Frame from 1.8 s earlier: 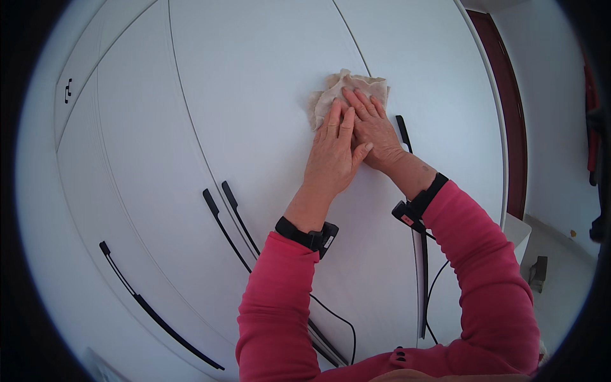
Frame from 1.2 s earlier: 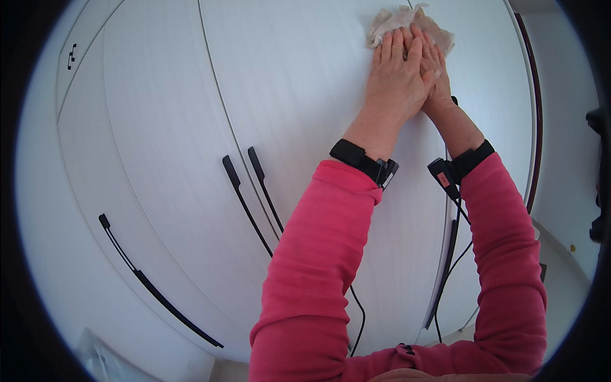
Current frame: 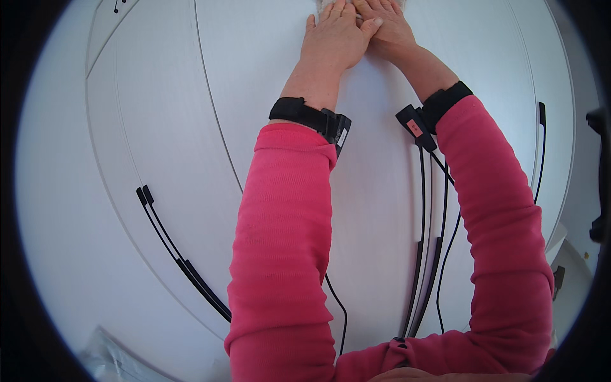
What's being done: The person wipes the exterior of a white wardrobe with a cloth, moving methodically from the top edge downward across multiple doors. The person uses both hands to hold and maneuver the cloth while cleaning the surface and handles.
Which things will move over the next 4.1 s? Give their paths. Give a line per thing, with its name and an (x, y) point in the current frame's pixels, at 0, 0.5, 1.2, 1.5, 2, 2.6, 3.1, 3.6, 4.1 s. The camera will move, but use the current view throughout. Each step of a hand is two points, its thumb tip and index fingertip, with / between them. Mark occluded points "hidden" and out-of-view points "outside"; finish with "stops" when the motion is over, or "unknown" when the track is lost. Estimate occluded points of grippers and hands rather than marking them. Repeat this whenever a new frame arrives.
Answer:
beige cleaning cloth: (353, 5) (196, 80) outside (495, 15) outside (200, 74) (468, 10) (523, 60) (366, 26)
left hand: (373, 20)/(348, 1) (205, 112)/(195, 99) (250, 119)/(224, 101) (254, 119)/(225, 101) (268, 121)/(234, 101) (267, 129)/(242, 105) (253, 124)/(230, 104) (252, 123)/(230, 101) (267, 113)/(242, 90)
right hand: (357, 21)/outside (201, 110)/(192, 95) outside (482, 15)/(491, 9) outside (208, 101)/(200, 89) (458, 18)/(462, 4) (512, 59)/(519, 54) (357, 55)/(352, 29)

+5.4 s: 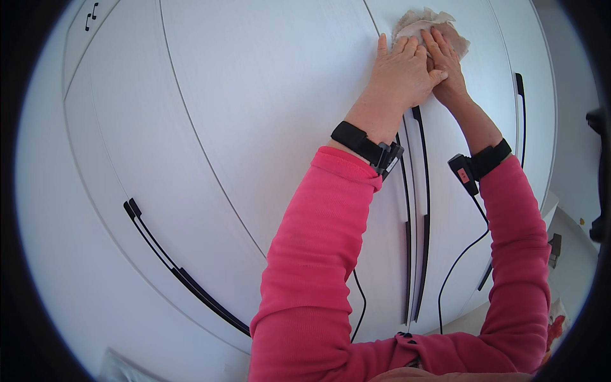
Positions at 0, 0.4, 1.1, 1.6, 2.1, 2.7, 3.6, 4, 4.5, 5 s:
beige cleaning cloth: (430, 33) (237, 53) (182, 169) (347, 68) (282, 63) (122, 129) (189, 8) outside (156, 78) (98, 170)
left hand: (443, 70)/(421, 48) (240, 97)/(229, 75) (208, 206)/(188, 190) (341, 119)/(337, 85) (271, 116)/(272, 83) (136, 161)/(127, 144) (120, 159)/(102, 148) (134, 186)/(113, 173) (181, 214)/(154, 202) (105, 200)/(93, 188)
right hand: (419, 56)/(423, 29) (243, 83)/(232, 57) (196, 196)/(184, 186) (343, 103)/(339, 75) (282, 95)/(274, 68) (130, 150)/(124, 138) (203, 8)/outside outside (164, 104)/(153, 85) (110, 197)/(98, 182)

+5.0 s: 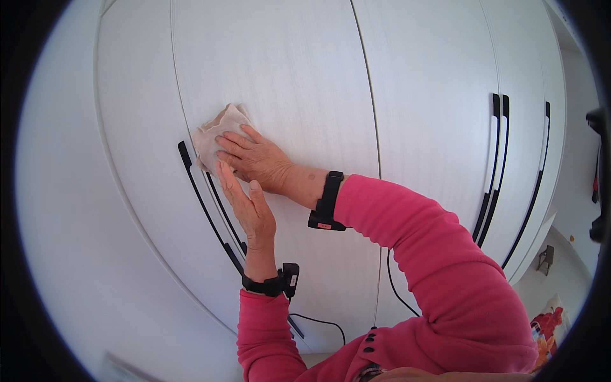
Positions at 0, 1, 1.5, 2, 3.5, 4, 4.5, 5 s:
beige cleaning cloth: (221, 139) (465, 89) (451, 84) (261, 111) (488, 131) (360, 124) (232, 199) (265, 239)
left hand: (250, 183)/(223, 165) (471, 138)/(456, 105) (456, 142)/(440, 105) (281, 161)/(260, 137) (492, 183)/(482, 152) (392, 185)/(356, 157) (264, 232)/(243, 218) (291, 262)/(279, 247)
right hand: (236, 172)/(221, 154) (452, 115)/(458, 90) (436, 110)/(440, 88) (269, 147)/(256, 124) (478, 151)/(484, 132) (354, 158)/(349, 129) (248, 224)/(233, 207) (285, 253)/(273, 247)

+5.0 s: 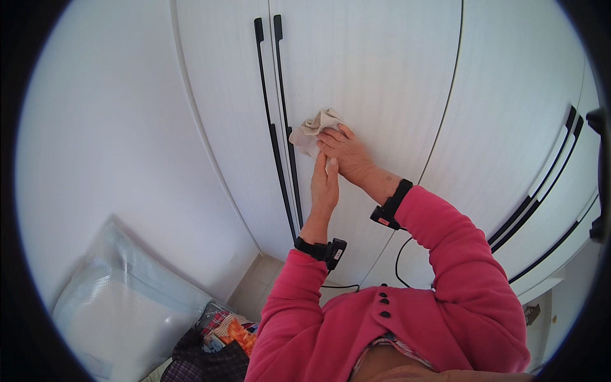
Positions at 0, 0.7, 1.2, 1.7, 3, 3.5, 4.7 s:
beige cleaning cloth: (316, 132) (410, 68) (416, 69) hidden (312, 74) (330, 159) (458, 30)
left hand: (332, 160)/(326, 145) (324, 114)/(300, 104) (320, 118)/(298, 105) (304, 102)/(273, 88) (300, 109)/(292, 89) (303, 110)/(293, 89) (475, 89)/(460, 46)
right hand: (328, 153)/(320, 143) (415, 92)/(404, 75) (423, 94)/(409, 76) unknown

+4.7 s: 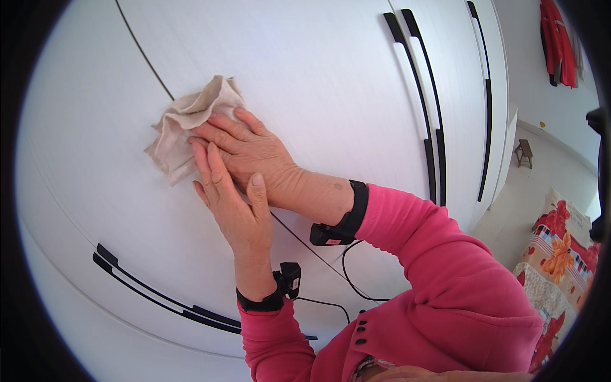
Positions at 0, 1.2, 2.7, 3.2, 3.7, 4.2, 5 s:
beige cleaning cloth: (194, 125) (255, 214) (422, 137) (398, 13) (394, 25) (416, 78) (433, 166)
left hand: (257, 171)/(209, 143) (306, 245)/(268, 225) (417, 191)/(407, 169) (418, 117)/(404, 104) (432, 68)/(418, 46) (427, 94)/(410, 69) (413, 136)/(409, 122)
right hand: (214, 178)/(196, 143) (275, 245)/(258, 227) (433, 159)/(434, 146) (402, 25)/(399, 19) (394, 31)/(400, 20) (409, 51)/(417, 48) (431, 174)/(436, 166)

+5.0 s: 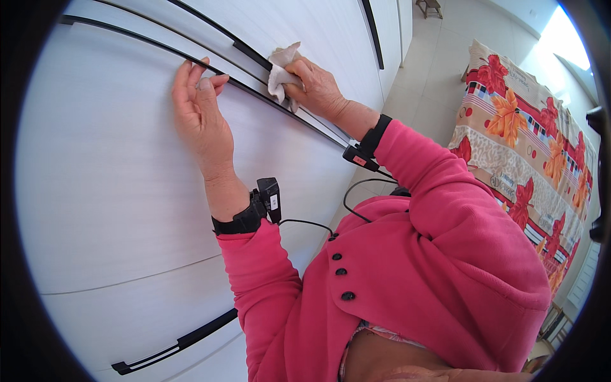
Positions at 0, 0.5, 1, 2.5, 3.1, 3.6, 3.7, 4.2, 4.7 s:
beige cleaning cloth: (284, 74) (327, 117) (341, 137) (348, 120) (346, 123) outside hidden hidden hidden
left hand: (205, 81)/(193, 60) (198, 93)/(182, 69) (172, 114)/(145, 92) (325, 113)/(318, 84) (318, 122)/(315, 113) (267, 179)/(268, 165) (259, 194)/(260, 180) (253, 222)/(254, 209) (258, 216)/(259, 204)
right hand: (287, 86)/(290, 73) (326, 122)/(325, 112) (341, 142)/(341, 135) (364, 116)/(344, 90) (346, 139)/(337, 116) outside unknown

